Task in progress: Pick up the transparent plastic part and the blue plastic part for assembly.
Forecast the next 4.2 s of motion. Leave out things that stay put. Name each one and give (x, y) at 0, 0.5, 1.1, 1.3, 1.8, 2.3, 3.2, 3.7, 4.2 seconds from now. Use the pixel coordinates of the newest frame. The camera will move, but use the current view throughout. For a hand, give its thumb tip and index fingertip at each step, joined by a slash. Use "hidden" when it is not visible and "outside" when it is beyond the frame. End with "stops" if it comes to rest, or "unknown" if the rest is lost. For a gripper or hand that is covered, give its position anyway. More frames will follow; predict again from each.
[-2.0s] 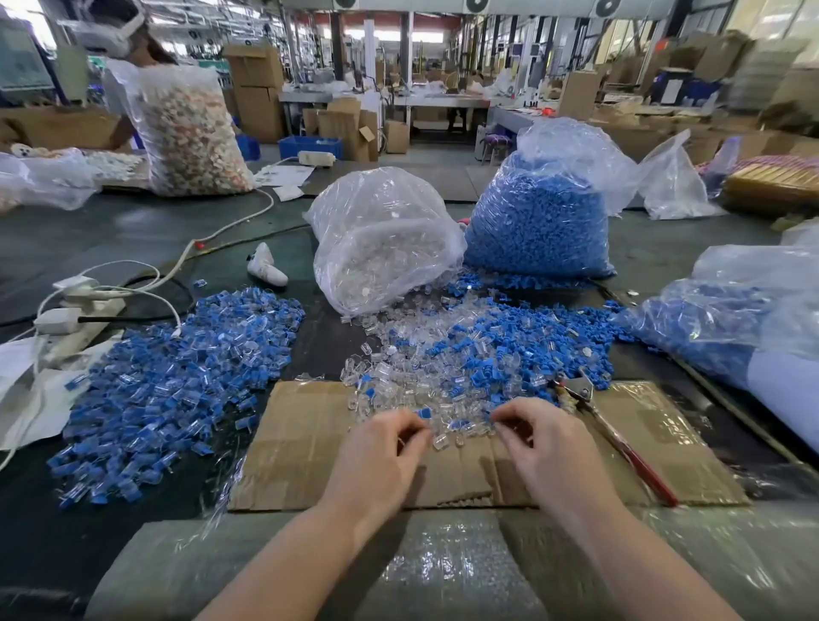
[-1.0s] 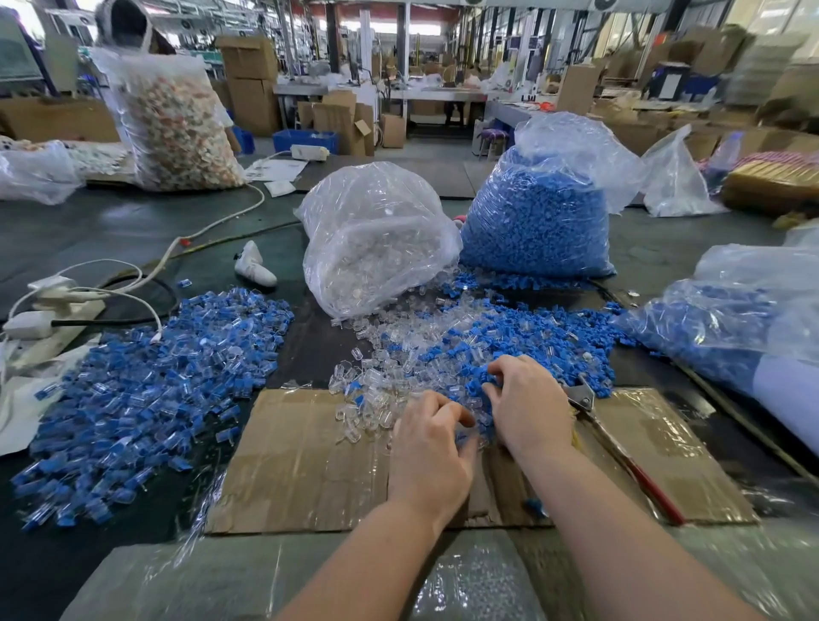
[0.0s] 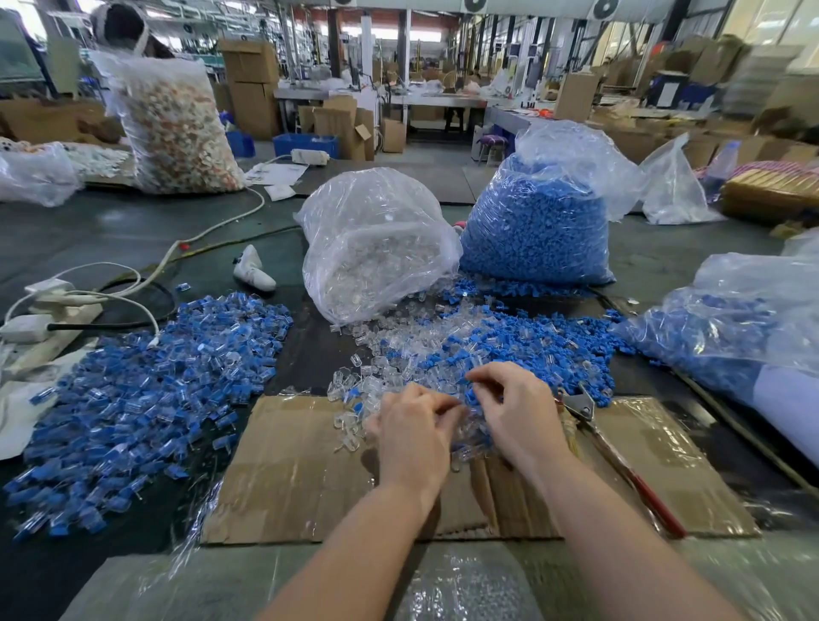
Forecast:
left hand: (466, 397)/(463, 389) (459, 419)/(450, 419) (452, 426)/(450, 419) (449, 425)/(448, 413) (446, 431)/(443, 413) (423, 417)/(433, 395) (434, 428)/(439, 406) (432, 417)/(431, 412) (422, 392)/(428, 389)
right hand: (476, 378)/(466, 371) (466, 396)/(456, 385) (467, 403)/(460, 396) (469, 407)/(461, 398) (470, 416)/(463, 403) (462, 425)/(458, 411) (462, 426)/(457, 414) (462, 417)/(455, 407) (442, 399)/(445, 405)

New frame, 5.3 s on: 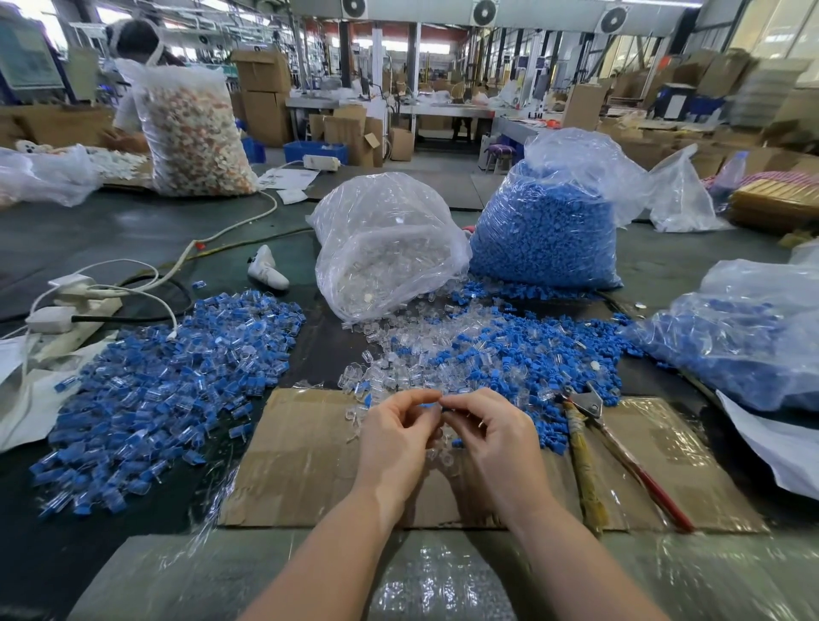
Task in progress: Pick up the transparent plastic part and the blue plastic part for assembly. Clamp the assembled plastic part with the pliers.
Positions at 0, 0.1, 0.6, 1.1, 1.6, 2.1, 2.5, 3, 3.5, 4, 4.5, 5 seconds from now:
pliers with red and yellow handles: (601, 447) (601, 447) (601, 447) (601, 447) (617, 448) (600, 435) (508, 414) (483, 429) (481, 432) (479, 435) (481, 432) (557, 403)
small blue and clear plastic part: (435, 406) (436, 406) (447, 411) (449, 411) (450, 412) (452, 409) (433, 386) (424, 381) (426, 383) (425, 385) (423, 381) (377, 395)
left hand: (436, 408)/(447, 394) (438, 409)/(448, 395) (441, 411)/(448, 400) (442, 412)/(449, 405) (447, 412)/(451, 406) (447, 412)/(453, 406) (432, 386)/(434, 381) (419, 380)/(421, 377) (418, 380)/(420, 375) (417, 381)/(419, 378) (416, 380)/(418, 376) (325, 385)/(332, 376)
right hand: (443, 413)/(433, 402) (443, 412)/(437, 405) (445, 413)/(452, 426) (447, 412)/(445, 404) (551, 424)/(577, 384) (582, 430)/(602, 420) (494, 426)/(495, 429) (479, 442)/(480, 445) (475, 444)/(471, 448) (467, 441)/(460, 452) (473, 449)/(468, 448) (535, 411)/(554, 393)

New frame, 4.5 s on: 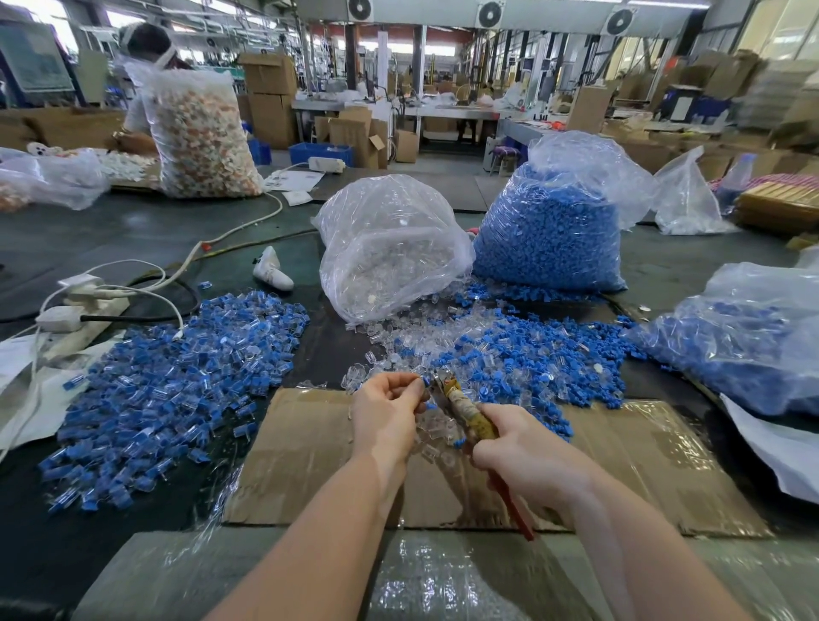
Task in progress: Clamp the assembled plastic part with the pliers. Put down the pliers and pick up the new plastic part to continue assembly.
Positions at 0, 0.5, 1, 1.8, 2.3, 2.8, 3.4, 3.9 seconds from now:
pliers with red and yellow handles: (481, 433) (558, 404) (602, 435) stops
small blue and clear plastic part: (425, 382) (380, 395) (335, 409) stops
left hand: (418, 381)/(420, 377) (328, 385)/(335, 376) (417, 406)/(420, 391) (460, 439)/(459, 421) (457, 423)/(453, 401) (452, 424)/(458, 410) (446, 421)/(451, 404) (440, 420)/(445, 415)
right hand: (474, 449)/(469, 448) (537, 413)/(556, 395) (568, 422)/(604, 441) (495, 412)/(490, 408) (497, 391)/(494, 396) (479, 390)/(470, 387) (480, 379)/(473, 377) (463, 414)/(463, 419)

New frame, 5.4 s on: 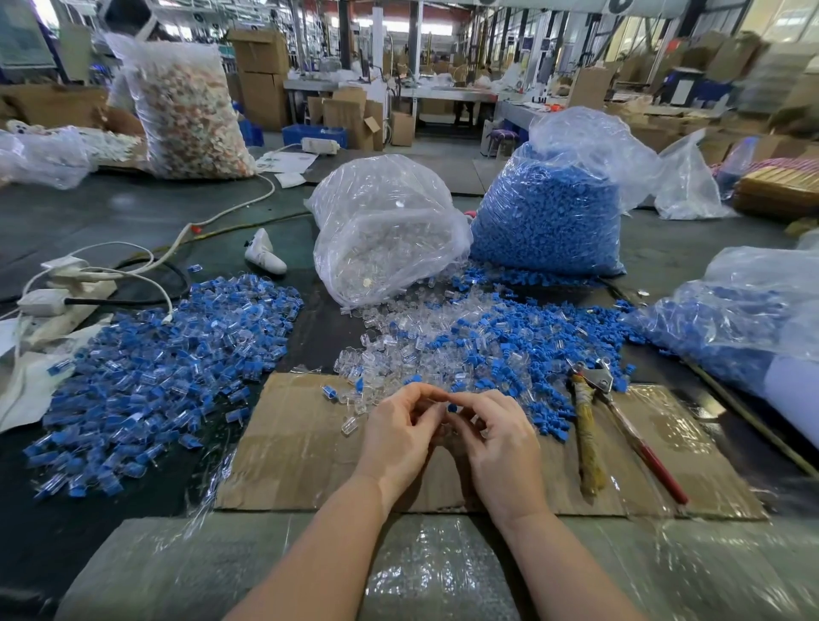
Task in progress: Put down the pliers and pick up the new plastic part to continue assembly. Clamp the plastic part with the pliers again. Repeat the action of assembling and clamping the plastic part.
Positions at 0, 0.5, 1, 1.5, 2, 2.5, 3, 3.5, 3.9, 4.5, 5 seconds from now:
pliers with red and yellow handles: (607, 420) (613, 422) (606, 419) (497, 413) (479, 418) (477, 420) (526, 390) (585, 407) (596, 406) (591, 411) (591, 411)
small blue and clear plastic part: (452, 407) (449, 405) (445, 392) (428, 366) (419, 367) (417, 369) (367, 379) (318, 388) stops
left hand: (444, 405)/(455, 397) (441, 405)/(449, 399) (439, 391)/(447, 388) (421, 366)/(427, 361) (410, 363)/(414, 362) (408, 365)/(413, 363) (345, 365)/(351, 359) (395, 378)/(395, 366) (416, 382)/(415, 374) (418, 373)/(412, 357) (435, 386)/(439, 378)
right hand: (448, 409)/(443, 395) (545, 386)/(559, 367) (591, 415)/(609, 413) (487, 429)/(496, 434) (477, 435)/(482, 431) (468, 427)/(467, 439) (513, 406)/(510, 376) (556, 407)/(586, 398) (537, 378)/(563, 355) (499, 357)/(496, 356) (502, 360)/(499, 354)

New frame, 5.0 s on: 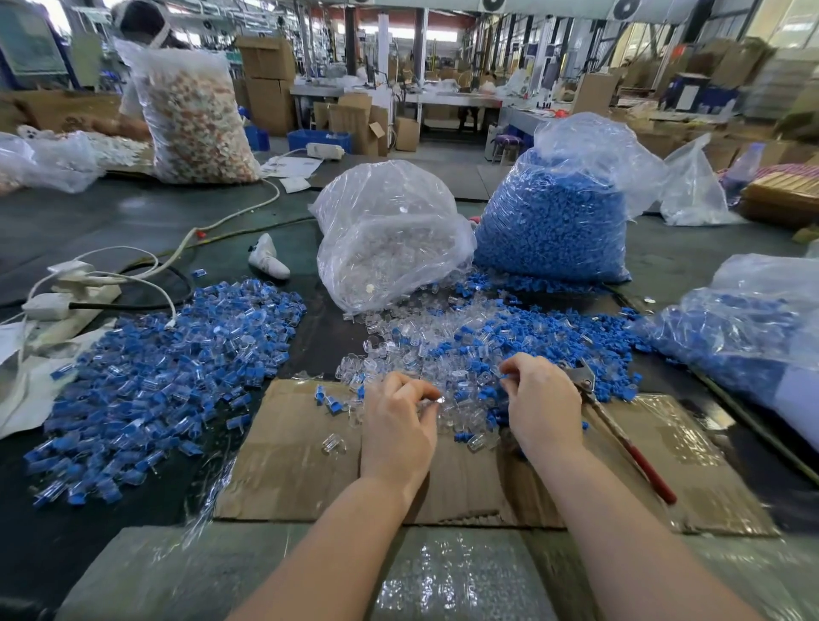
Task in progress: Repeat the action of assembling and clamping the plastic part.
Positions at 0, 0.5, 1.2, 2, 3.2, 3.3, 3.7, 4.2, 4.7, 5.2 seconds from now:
left hand: (438, 395)/(442, 387) (450, 393)/(452, 379) (495, 433)/(485, 414) (480, 418)/(484, 403) (424, 409)/(421, 392) (425, 409)/(423, 392) (447, 414)/(442, 389) (436, 407)/(441, 400) (435, 416)/(442, 398) (438, 422)/(444, 414)
right hand: (506, 368)/(503, 362) (483, 372)/(473, 362) (497, 379)/(489, 364) (495, 387)/(489, 371) (478, 409)/(470, 397) (478, 409)/(469, 396) (477, 406)/(467, 396) (477, 406)/(468, 396) (466, 412)/(464, 399) (457, 418)/(456, 405)

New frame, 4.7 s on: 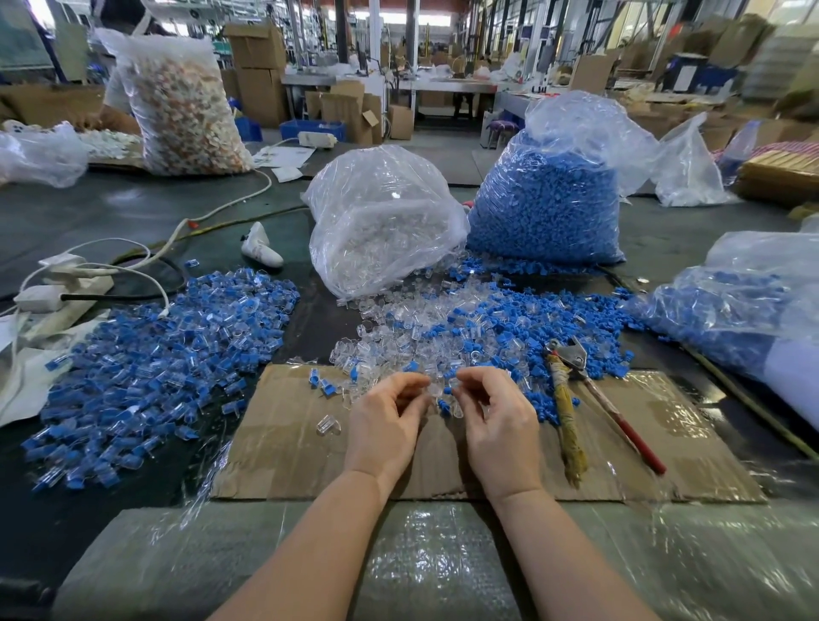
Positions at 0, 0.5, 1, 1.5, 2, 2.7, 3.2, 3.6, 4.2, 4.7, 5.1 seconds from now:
pliers with red and yellow handles: (587, 397) (587, 397) (587, 397) (587, 397) (584, 394) (477, 393) (471, 399) (474, 400) (551, 366) (582, 378) (597, 387)
small blue and clear plastic part: (450, 388) (442, 396) (437, 397) (434, 392) (437, 386) (411, 360) (406, 357) (403, 354) hidden hidden hidden
left hand: (428, 395)/(434, 378) (431, 401)/(436, 392) (429, 400)/(436, 385) (430, 393)/(434, 386) (433, 388)/(436, 380) (407, 364)/(405, 354) (401, 362)/(396, 354) (401, 360)/(396, 351) (331, 356)/(334, 350) (420, 379)/(423, 363) (507, 453)/(511, 445)
right hand: (458, 390)/(455, 377) (449, 396)/(448, 383) (445, 400)/(435, 386) (501, 368)/(510, 346) (564, 391)/(594, 386) (474, 416)/(476, 413) (476, 425)/(462, 413) (474, 421)/(467, 422) (537, 377)/(563, 341) (551, 367)/(581, 358) (523, 362)/(526, 334)

